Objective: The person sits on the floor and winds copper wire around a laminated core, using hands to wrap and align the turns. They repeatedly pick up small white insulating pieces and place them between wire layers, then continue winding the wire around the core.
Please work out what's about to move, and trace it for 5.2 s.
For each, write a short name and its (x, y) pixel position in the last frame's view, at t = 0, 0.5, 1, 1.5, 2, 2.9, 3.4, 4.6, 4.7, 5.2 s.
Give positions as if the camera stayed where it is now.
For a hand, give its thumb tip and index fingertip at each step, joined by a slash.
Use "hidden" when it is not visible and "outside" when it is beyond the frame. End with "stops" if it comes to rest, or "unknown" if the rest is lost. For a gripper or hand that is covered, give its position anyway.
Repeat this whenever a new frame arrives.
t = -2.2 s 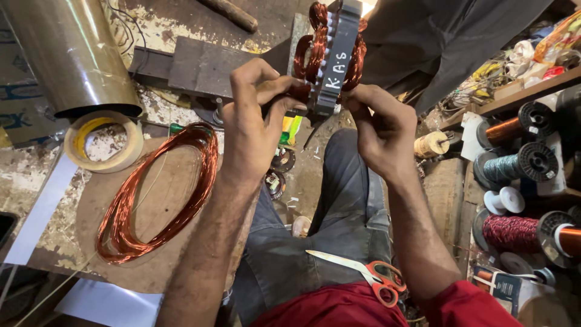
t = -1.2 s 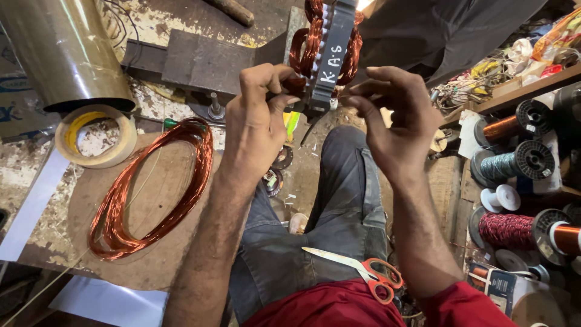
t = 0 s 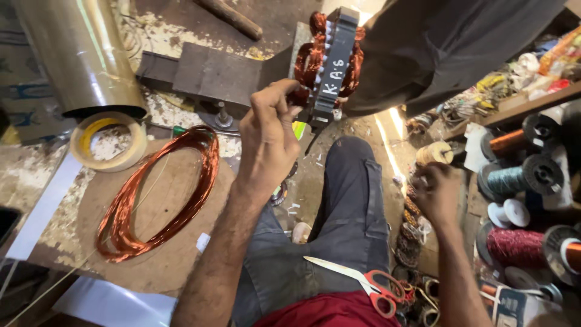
left hand: (291, 106)/(286, 84) (315, 124)/(263, 77) (318, 123)/(272, 125) (285, 110)/(281, 100) (275, 102)/(274, 91) (295, 110)/(265, 79) (308, 135)/(319, 118) (324, 132)/(332, 119) (328, 131)/(338, 119) (325, 130)/(330, 122)
right hand: (415, 172)/(418, 163) (311, 124)/(331, 94) (323, 124)/(346, 120) (328, 118)/(340, 95) (327, 108)/(326, 102) (318, 120)/(327, 97) (334, 120)/(336, 108) (341, 146)/(338, 129) (353, 126)/(351, 113) (339, 123)/(335, 114)

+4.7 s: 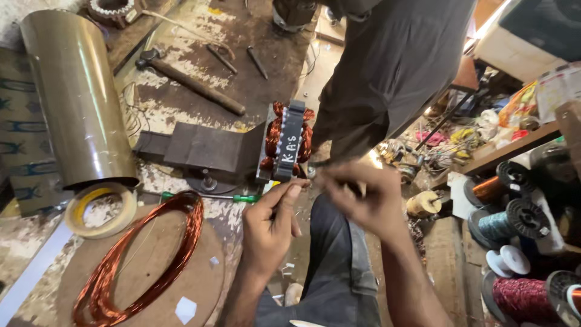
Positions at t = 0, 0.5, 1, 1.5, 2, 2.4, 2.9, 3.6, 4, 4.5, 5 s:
green-handled screwdriver: (233, 197) (233, 197) (233, 197) (233, 197) (233, 197) (233, 197) (233, 197) (220, 210) (275, 248) (315, 230) (336, 218)
left hand: (297, 194)/(307, 183) (296, 193)/(302, 186) (298, 204)/(293, 189) (262, 173)/(255, 180) (304, 156)/(283, 130) (294, 143)/(276, 129) (297, 179)/(253, 142) outside outside (201, 233)/(173, 220) (272, 206)/(233, 167)
right hand: (318, 189)/(315, 178) (309, 186)/(306, 178) (326, 190)/(322, 183) (303, 209)/(294, 227) (280, 210)/(277, 219) (278, 214)/(279, 221) (303, 219)/(307, 222) (226, 218)/(229, 208) (281, 263)/(271, 240) (326, 240)/(325, 245) (338, 231)/(337, 233)

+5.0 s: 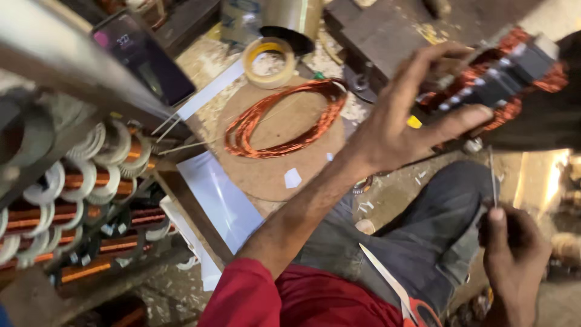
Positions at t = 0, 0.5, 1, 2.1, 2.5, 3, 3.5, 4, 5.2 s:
green-handled screwdriver: (496, 193) (510, 139) hidden (541, 219) (487, 161) (489, 131) (510, 192) (402, 158) (375, 133)
copper wire coil: (286, 118) (286, 118) (286, 118) (286, 118) (286, 118) (286, 118) (286, 118) (295, 110) (484, 249)
left hand: (481, 120)/(458, 46) (481, 117)/(471, 57) (472, 124)/(456, 50) (465, 130)/(444, 60) (471, 121)/(446, 66) (472, 113)/(445, 63) (458, 120)/(446, 74) (291, 92)/(287, 80) (402, 188)/(433, 167)
right hand: (492, 207)/(483, 208) (514, 163)/(529, 139) (480, 164)/(457, 132) (512, 195)/(518, 167) (504, 192)/(519, 159) (529, 159)/(526, 136) (497, 189)/(500, 157) (401, 163)/(402, 145) outside

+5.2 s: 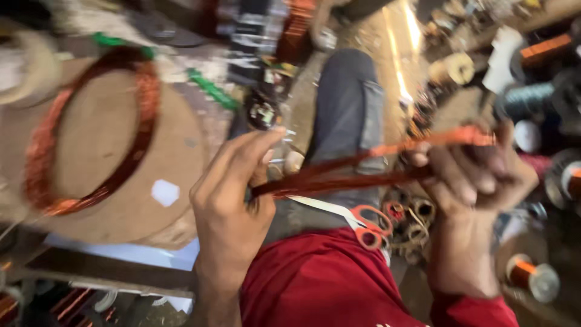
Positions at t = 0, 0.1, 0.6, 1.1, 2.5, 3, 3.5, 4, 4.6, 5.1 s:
copper wire coil: (372, 165) (395, 151) (387, 151) (351, 158) (379, 39) (358, 3) (370, 21) (382, 37) stops
small white insulating piece: (165, 192) (165, 192) (165, 192) (165, 192) (165, 192) (165, 192) (194, 171) (251, 160) (267, 171) (338, 85)
left hand: (261, 164)/(270, 128) (306, 163)/(306, 117) (360, 174)/(373, 178) (305, 166)/(323, 185) (246, 3)/outside (196, 17)/outside (128, 195)/(115, 183) (225, 181)/(206, 158) (241, 173)/(239, 166) (197, 73)/(195, 61)
right hand: (507, 141)/(490, 162) (525, 132)/(515, 153) (367, 203)/(360, 182) (329, 201)/(331, 170) (299, 50)/(313, 40) (313, 88)/(299, 64) (211, 190)/(182, 180) (253, 164)/(248, 146) (277, 167)/(262, 157) (354, 74)/(354, 64)

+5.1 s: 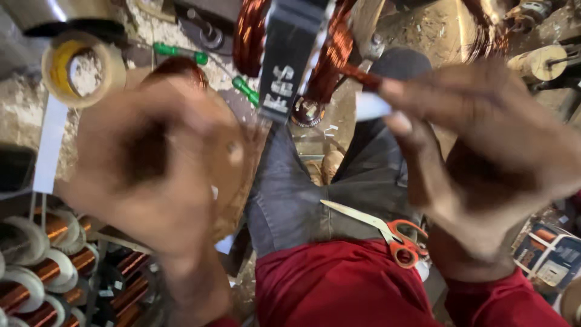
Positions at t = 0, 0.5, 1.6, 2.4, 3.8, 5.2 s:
copper wire coil: (436, 45) (436, 45) (399, 40) (373, 58) hidden (399, 82)
small white insulating piece: (202, 192) (202, 192) (202, 192) (202, 192) hidden (260, 165)
left hand: (208, 115)/(204, 105) (272, 26)/(248, 10) (281, 37)/outside (255, 5)/outside outside (208, 204)/(186, 187)
right hand: (390, 111)/(391, 102) (358, 72)/(361, 60) (356, 91)/(316, 61) (364, 34)/(367, 14) (293, 146)/(294, 131) (255, 175)/(249, 163)

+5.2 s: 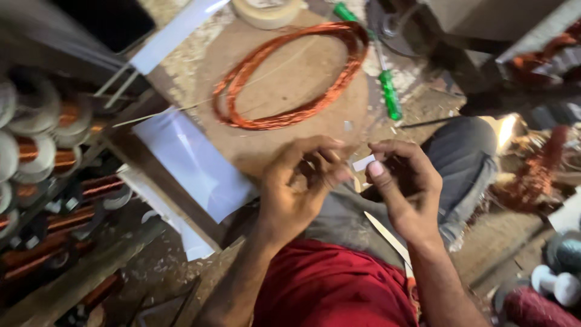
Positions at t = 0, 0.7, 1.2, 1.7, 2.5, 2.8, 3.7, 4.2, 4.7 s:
copper wire coil: (536, 173) (536, 173) (536, 173) (536, 173) (541, 170) (536, 167) (487, 155) (473, 157) (459, 154)
small white insulating piece: (364, 163) (457, 194) outside hidden hidden hidden hidden hidden hidden
left hand: (344, 170)/(336, 144) (407, 184)/(418, 178) (541, 38)/(545, 19) outside (567, 65)/(580, 45) (552, 68)/(559, 54) (543, 233)/(521, 239) (492, 242)/(466, 237) (472, 214)/(464, 239)
right hand: (369, 170)/(372, 157) (435, 205)/(449, 190) outside outside outside outside (551, 172)/(556, 169) (562, 220)/(561, 213) (500, 210)/(501, 213)

